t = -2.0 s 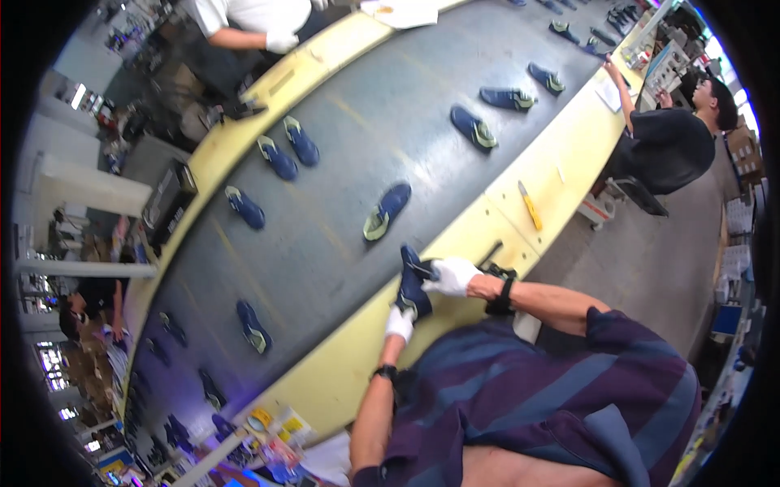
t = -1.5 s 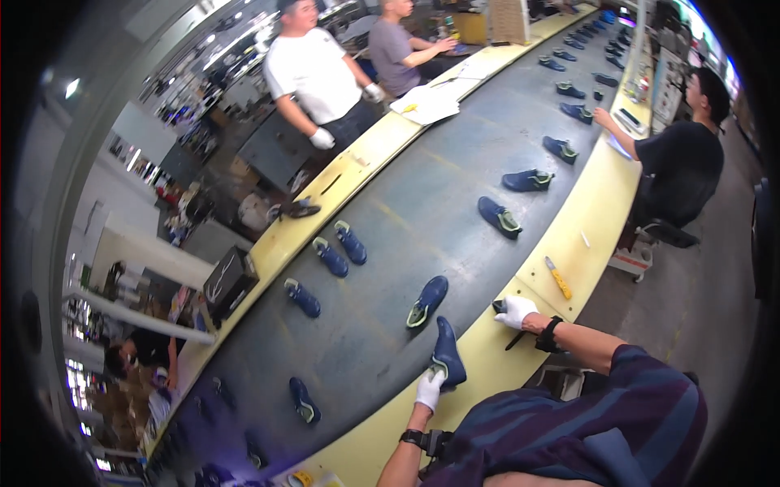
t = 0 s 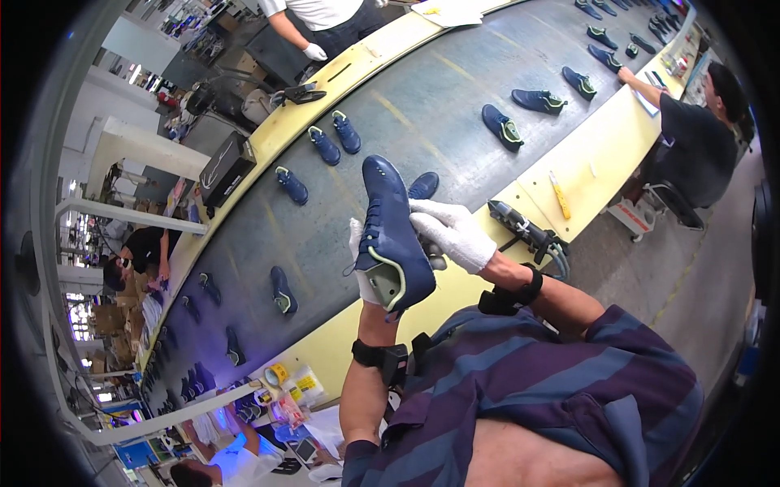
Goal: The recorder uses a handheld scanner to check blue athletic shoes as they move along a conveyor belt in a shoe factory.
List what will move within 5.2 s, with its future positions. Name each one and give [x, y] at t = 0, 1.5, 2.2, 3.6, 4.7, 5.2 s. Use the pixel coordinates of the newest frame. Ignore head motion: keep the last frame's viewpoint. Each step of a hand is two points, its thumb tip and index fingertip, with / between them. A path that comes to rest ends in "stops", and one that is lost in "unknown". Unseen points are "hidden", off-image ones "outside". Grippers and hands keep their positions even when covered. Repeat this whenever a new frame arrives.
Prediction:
navy athletic shoe with green lining: [390, 234] [382, 247] [414, 270] [413, 250] [310, 254] [310, 254]
black handheld scanner tool with cables: [522, 228] [522, 228] [522, 228] [452, 255] [516, 227] [517, 225]
left hand: [348, 223]/[412, 211] [363, 222]/[393, 219] [400, 253]/[424, 252] [400, 238]/[418, 237] [322, 280]/[346, 279] [423, 301]/[403, 303]
right hand: [416, 219]/[401, 208] [420, 248]/[421, 234] [440, 234]/[447, 228] [440, 266]/[453, 255] [495, 216]/[507, 211] [498, 207]/[507, 205]

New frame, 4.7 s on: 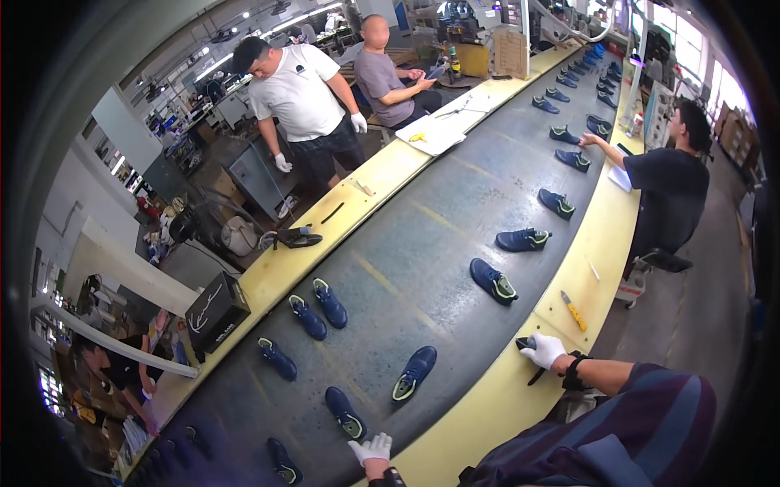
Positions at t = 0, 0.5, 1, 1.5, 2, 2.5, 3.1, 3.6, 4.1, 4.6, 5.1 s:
left hand: [347, 441]/[370, 434] [461, 443]/[439, 448] [465, 441]/[442, 445] [467, 441]/[443, 444] [465, 442]/[443, 447] [465, 442]/[441, 446] [466, 442]/[443, 447] stops
right hand: [523, 352]/[532, 343] [526, 343]/[532, 337] [529, 332]/[528, 333] [532, 330]/[530, 331] [530, 332]/[528, 332] [527, 330]/[529, 333] [527, 329]/[530, 332] [531, 327]/[534, 332] stops

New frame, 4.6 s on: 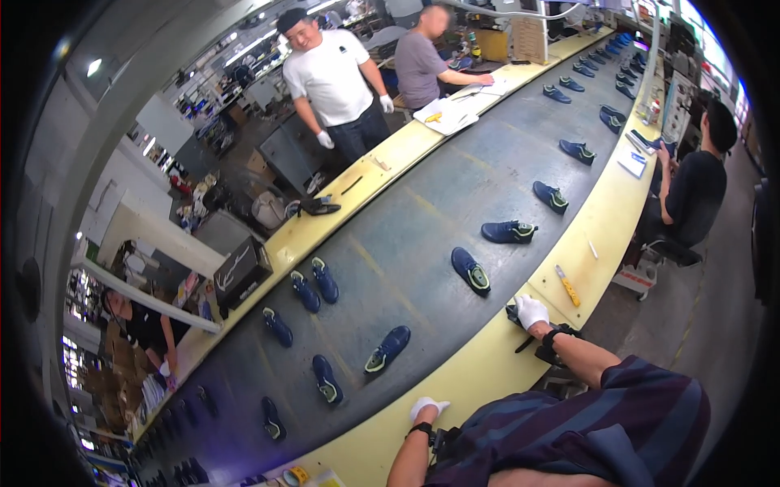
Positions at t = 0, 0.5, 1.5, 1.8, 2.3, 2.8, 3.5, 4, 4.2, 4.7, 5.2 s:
black handheld scanner tool with cables: [533, 325] [537, 325] [539, 321] [539, 321] [537, 321] [536, 323] [536, 324] [528, 322] [527, 303] [527, 317] [528, 330]
right hand: [517, 299]/[522, 303] [520, 299]/[523, 302] [522, 296]/[526, 300] [522, 295]/[527, 300] [521, 296]/[526, 301] [520, 297]/[524, 301] [519, 299]/[524, 304] [513, 287]/[516, 303] [516, 280]/[523, 289] [512, 290]/[520, 304] [511, 307]/[515, 308]

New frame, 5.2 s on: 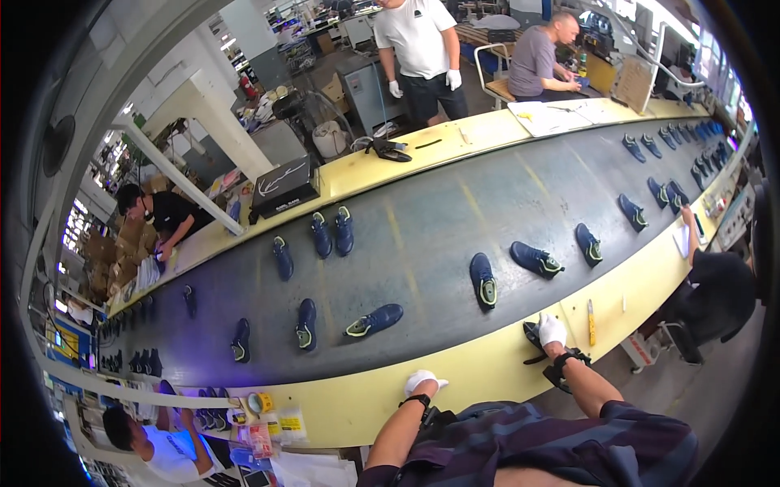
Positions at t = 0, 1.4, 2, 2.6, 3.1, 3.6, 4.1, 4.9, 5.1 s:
black handheld scanner tool with cables: [546, 346] [557, 347] [560, 347] [562, 345] [565, 346] [561, 345] [561, 348] [549, 338] [548, 329]
right hand: [540, 317]/[542, 320] [537, 315]/[539, 322] [537, 314]/[539, 322] [538, 312]/[540, 322] [536, 317]/[539, 318] [532, 306]/[530, 314] [534, 316]/[536, 323] [533, 305]/[535, 311] [540, 296]/[542, 303]

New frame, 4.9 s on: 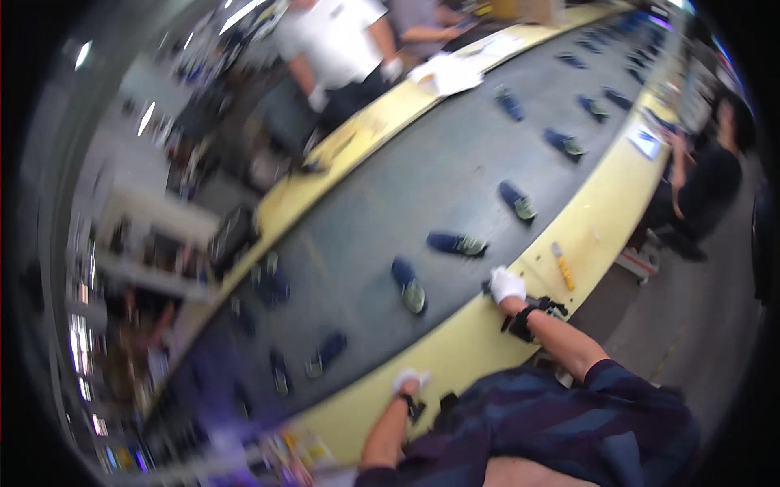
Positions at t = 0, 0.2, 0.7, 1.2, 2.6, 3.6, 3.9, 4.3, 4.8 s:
navy athletic shoe with green lining: [325, 354] [325, 354] [325, 354] [325, 354] [408, 357] [408, 330] [407, 340] [433, 325] [421, 341]
left hand: [431, 375]/[417, 376] [432, 365]/[418, 369] [432, 383]/[415, 384] [412, 367]/[409, 375] [402, 367]/[407, 356] [384, 348]/[415, 336] [379, 356]/[414, 340] [458, 368]/[408, 320] [404, 337]/[434, 327]
right hand: [492, 273]/[498, 277] [495, 263]/[501, 267] [489, 277]/[494, 283] [505, 265]/[511, 267] [493, 272]/[499, 278] [510, 271]/[510, 272] [498, 287]/[497, 288] [450, 293]/[433, 293] [432, 309]/[418, 296]

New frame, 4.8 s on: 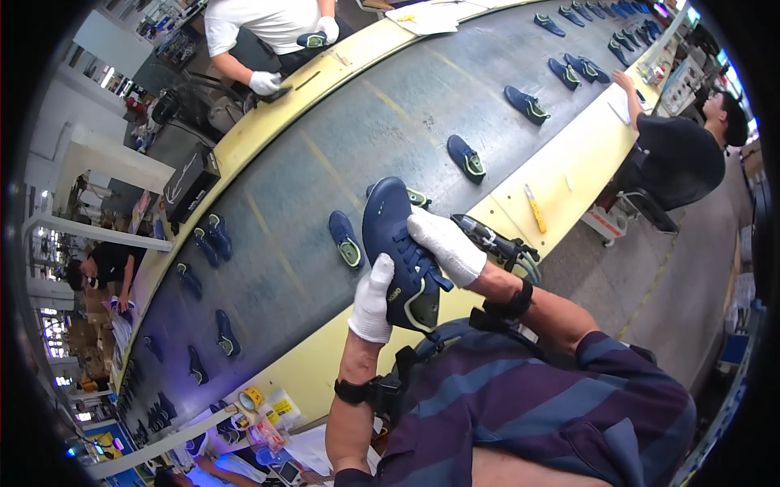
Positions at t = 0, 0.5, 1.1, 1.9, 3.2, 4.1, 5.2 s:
navy athletic shoe with green lining: [400, 253] [388, 255] [406, 286] [420, 277] [412, 274] [398, 288] [394, 286]
left hand: [379, 251]/[411, 244] [366, 250]/[405, 250] [387, 273]/[422, 285] [421, 308]/[406, 293] [409, 300]/[397, 291] [380, 286]/[412, 284] [411, 314]/[379, 291]
right hand: [411, 219]/[392, 209] [429, 281]/[414, 255] [436, 287]/[429, 284] [406, 295]/[405, 291] [406, 303]/[400, 298] [406, 305]/[398, 299] [406, 318]/[403, 314]

